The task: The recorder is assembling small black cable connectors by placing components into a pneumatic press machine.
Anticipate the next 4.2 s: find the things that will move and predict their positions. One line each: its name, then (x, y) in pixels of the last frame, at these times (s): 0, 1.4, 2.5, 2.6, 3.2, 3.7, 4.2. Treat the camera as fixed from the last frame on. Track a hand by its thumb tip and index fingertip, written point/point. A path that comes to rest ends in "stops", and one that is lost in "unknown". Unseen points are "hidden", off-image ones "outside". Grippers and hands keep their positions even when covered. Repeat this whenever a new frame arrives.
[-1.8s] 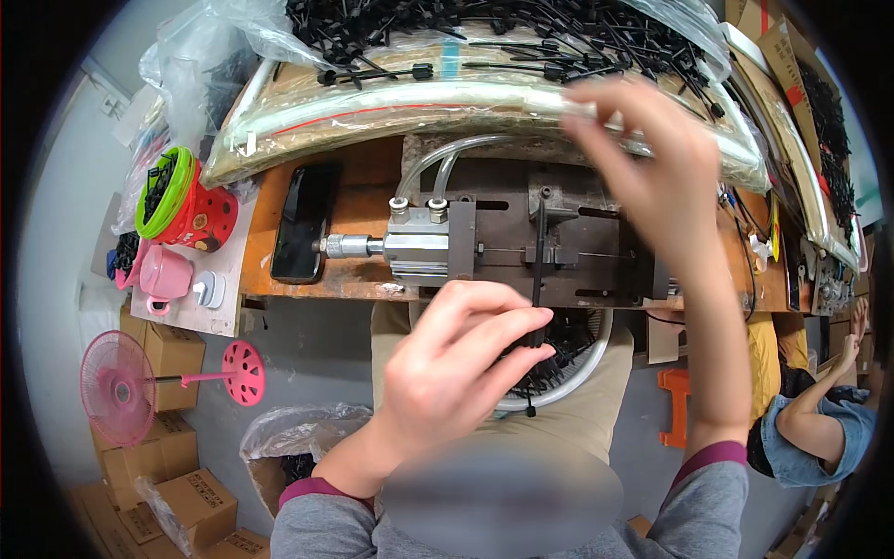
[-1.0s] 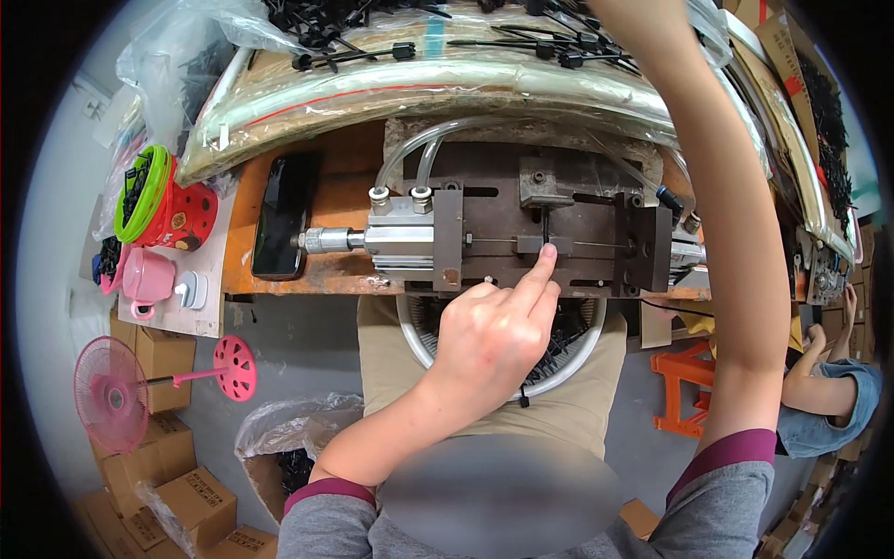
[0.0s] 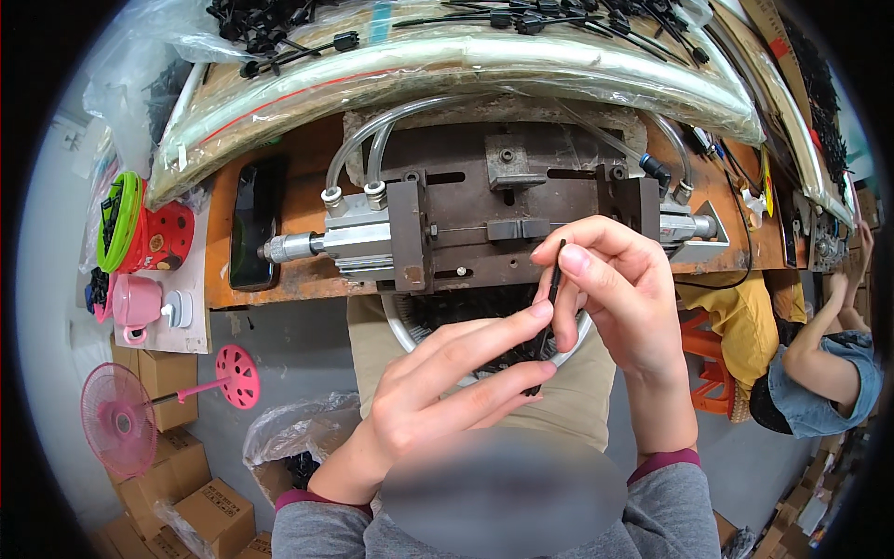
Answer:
black cable connector: (549, 314) (544, 353) (521, 213) (517, 213) hidden hidden hidden
small bunch of black cable connectors: hidden hidden (506, 1) outside (598, 184) (666, 252) (655, 336)
left hand: (530, 403)/(549, 365) (516, 420)/(525, 387) (517, 305)/(522, 281) (515, 305)/(520, 282) (501, 284)/(523, 240) (515, 322)/(524, 292) (520, 312)/(525, 278)
right hand: (566, 249)/(543, 260) (577, 296)/(558, 295) (538, 16)/(532, 6) (532, 3)/outside (567, 175)/(552, 185) (647, 247)/(633, 235) (618, 289)/(631, 265)

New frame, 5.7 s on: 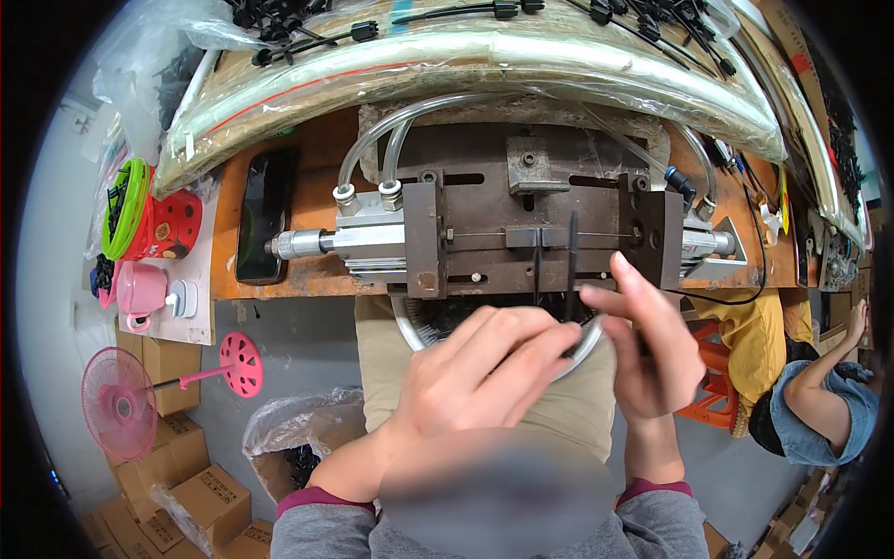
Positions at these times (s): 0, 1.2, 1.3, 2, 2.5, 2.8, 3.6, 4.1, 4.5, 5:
black cable connector: (571, 293) (526, 231) (527, 233) (538, 218) hidden hidden hidden hidden hidden hidden
bunch of black cable connectors: hidden hidden hidden outside (520, 9) outside (610, 22) (670, 228) (678, 293) (646, 326)
black cable connector: hidden hidden hidden hidden hidden hidden hidden (552, 310) (537, 230) (542, 265)
left hand: (550, 368)/(567, 328) (533, 331)/(534, 301) (532, 329)/(532, 300) (538, 315)/(538, 293) (562, 417)/(571, 342) (541, 436)/(559, 358) (509, 252)/(507, 175) (544, 364)/(550, 326) (534, 317)/(539, 291) (582, 380)/(613, 329)
right hand: (604, 318)/(612, 290) (651, 27)/outside (646, 27)/outside (558, 14)/outside (567, 16)/outside (562, 11)/outside outside (684, 182)/(669, 175) (694, 254)/(675, 255) (630, 296)/(621, 296)

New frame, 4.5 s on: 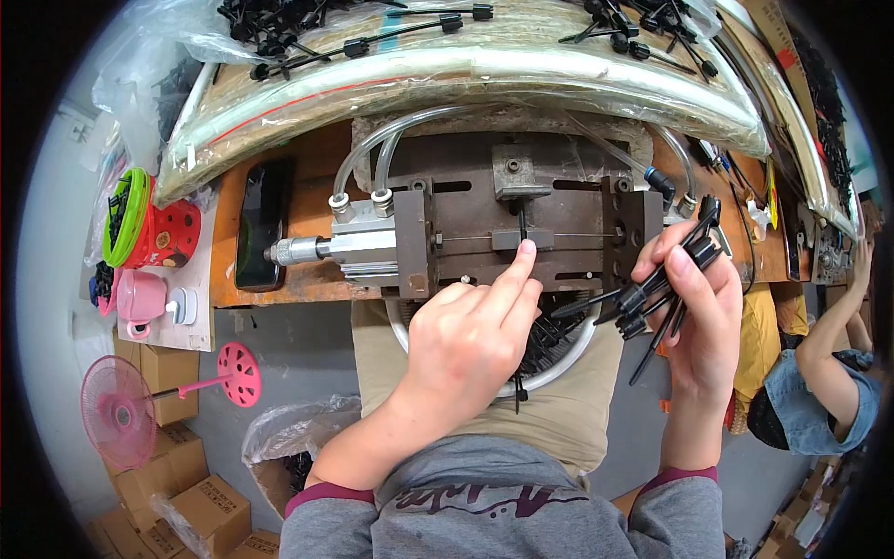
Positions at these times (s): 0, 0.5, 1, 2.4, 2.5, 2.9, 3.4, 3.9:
bunch of black cable connectors: (659, 286) (629, 319) (671, 292) (671, 303) (672, 310) (618, 347) (645, 341) (666, 312)
black cable connector: (524, 232) (527, 264) hidden hidden hidden hidden hidden hidden
black cable connector: hidden hidden hidden (524, 233) (524, 233) (524, 262) hidden hidden
left hand: (523, 316)/(527, 291) (570, 373)/(596, 322) (524, 328)/(527, 299) (522, 317)/(529, 290) (521, 319)/(527, 292) (568, 370)/(569, 313) (521, 331)/(525, 301) (521, 318)/(524, 289)
right hand: (672, 248)/(655, 250) (612, 290)/(604, 291) (663, 289)/(665, 275) (647, 301)/(698, 290) (640, 309)/(695, 298) (581, 356)/(614, 343) (606, 326)/(629, 314) (667, 306)/(660, 286)

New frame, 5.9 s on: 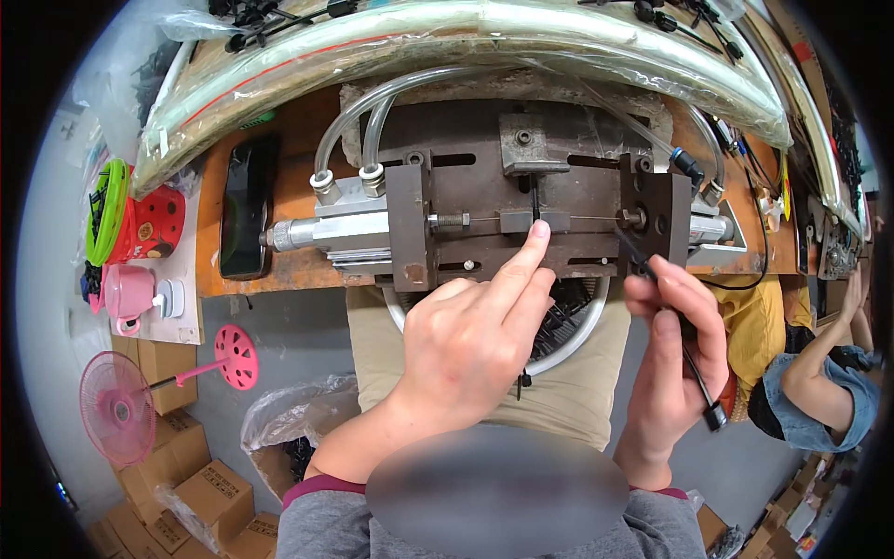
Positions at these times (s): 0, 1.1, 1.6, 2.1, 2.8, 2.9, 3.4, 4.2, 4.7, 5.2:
black cable connector: hidden (703, 278) (706, 319) (533, 212) hidden hidden hidden hidden hidden hidden
black cable connector: outside outside outside outside (524, 143) (551, 210) (527, 224) (532, 199) (544, 268) hidden
left hand: (538, 309)/(538, 277) (541, 311)/(538, 284) (546, 311)/(537, 262) outside (506, 257)/(558, 189) (527, 317)/(574, 267) (527, 329)/(543, 291) (527, 300)/(533, 277) (570, 378)/(575, 317) (511, 209)/(509, 129)
right hand: (663, 312)/(662, 276) (675, 297)/(691, 238) (661, 335)/(716, 288) (547, 303)/(546, 284) (715, 61)/(708, 22) (691, 5)/outside (608, 2)/outside unknown

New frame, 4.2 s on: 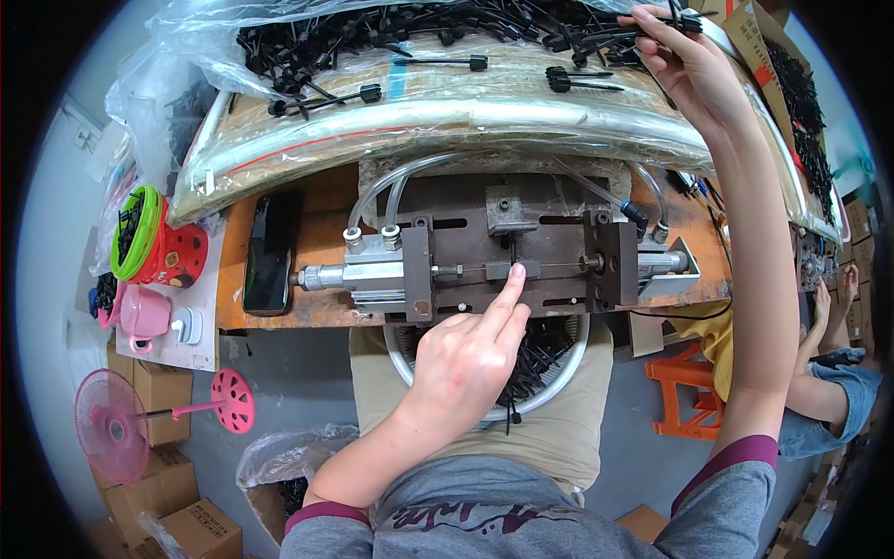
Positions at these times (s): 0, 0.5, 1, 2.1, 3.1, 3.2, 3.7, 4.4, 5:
black cable connector: (514, 254) (524, 307) hidden hidden hidden hidden hidden hidden hidden
bunch of black cable connectors: (662, 25) (669, 47) (661, 14) (706, 140) (683, 221) (687, 231) (664, 275) (608, 334) (641, 305)
black cable connector: hidden hidden hidden hidden (521, 288) (516, 276) (514, 265) hidden hidden
left hand: (512, 337)/(515, 316) (549, 395)/(548, 342) (494, 259)/(491, 202) (546, 305)/(563, 284) (514, 362)/(532, 332) (510, 350)/(522, 323) (506, 341)/(515, 314) (591, 387)/(597, 337) (511, 360)/(519, 323)
right hand: (645, 17)/(644, 18) (658, 27)/(633, 20) outside (695, 122)/(672, 101) (686, 203)/(677, 187) (685, 210)/(678, 194) (660, 261)/(662, 246) (554, 303)/(590, 291) (622, 295)/(631, 279)

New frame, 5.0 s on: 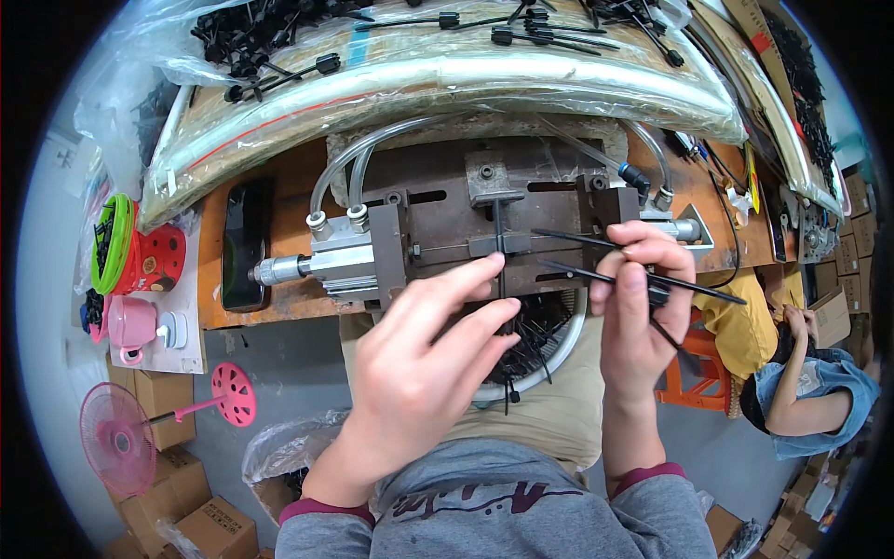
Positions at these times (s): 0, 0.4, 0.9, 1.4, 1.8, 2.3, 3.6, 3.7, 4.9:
bunch of black cable connectors: (645, 282) (656, 307) (656, 317) (627, 329) (619, 345) (611, 343) (597, 361) (594, 361) (608, 346)
black cable connector: (500, 273) (498, 246) (500, 241) (504, 272) hidden hidden hidden hidden hidden
black cable connector: hidden hidden hidden hidden (567, 322) (472, 297) (504, 297) (504, 297) hidden
black cable connector: hidden hidden hidden hidden hidden hidden (579, 330) (571, 333) (504, 298)
left hand: (501, 345)/(508, 305) (504, 322)/(506, 295) (504, 316)/(508, 294) (536, 349)/(543, 323) (530, 341)/(543, 323) (501, 345)/(497, 325) (550, 379)/(557, 358) (547, 380)/(556, 360) (547, 368)/(555, 334)
right hand: (624, 270)/(633, 252) (671, 301)/(661, 281) (668, 310)/(646, 290) (618, 321)/(603, 315) (592, 340)/(586, 329) (590, 336)/(576, 324) (572, 344)/(543, 318) (567, 346)/(537, 320) (616, 319)/(580, 286)

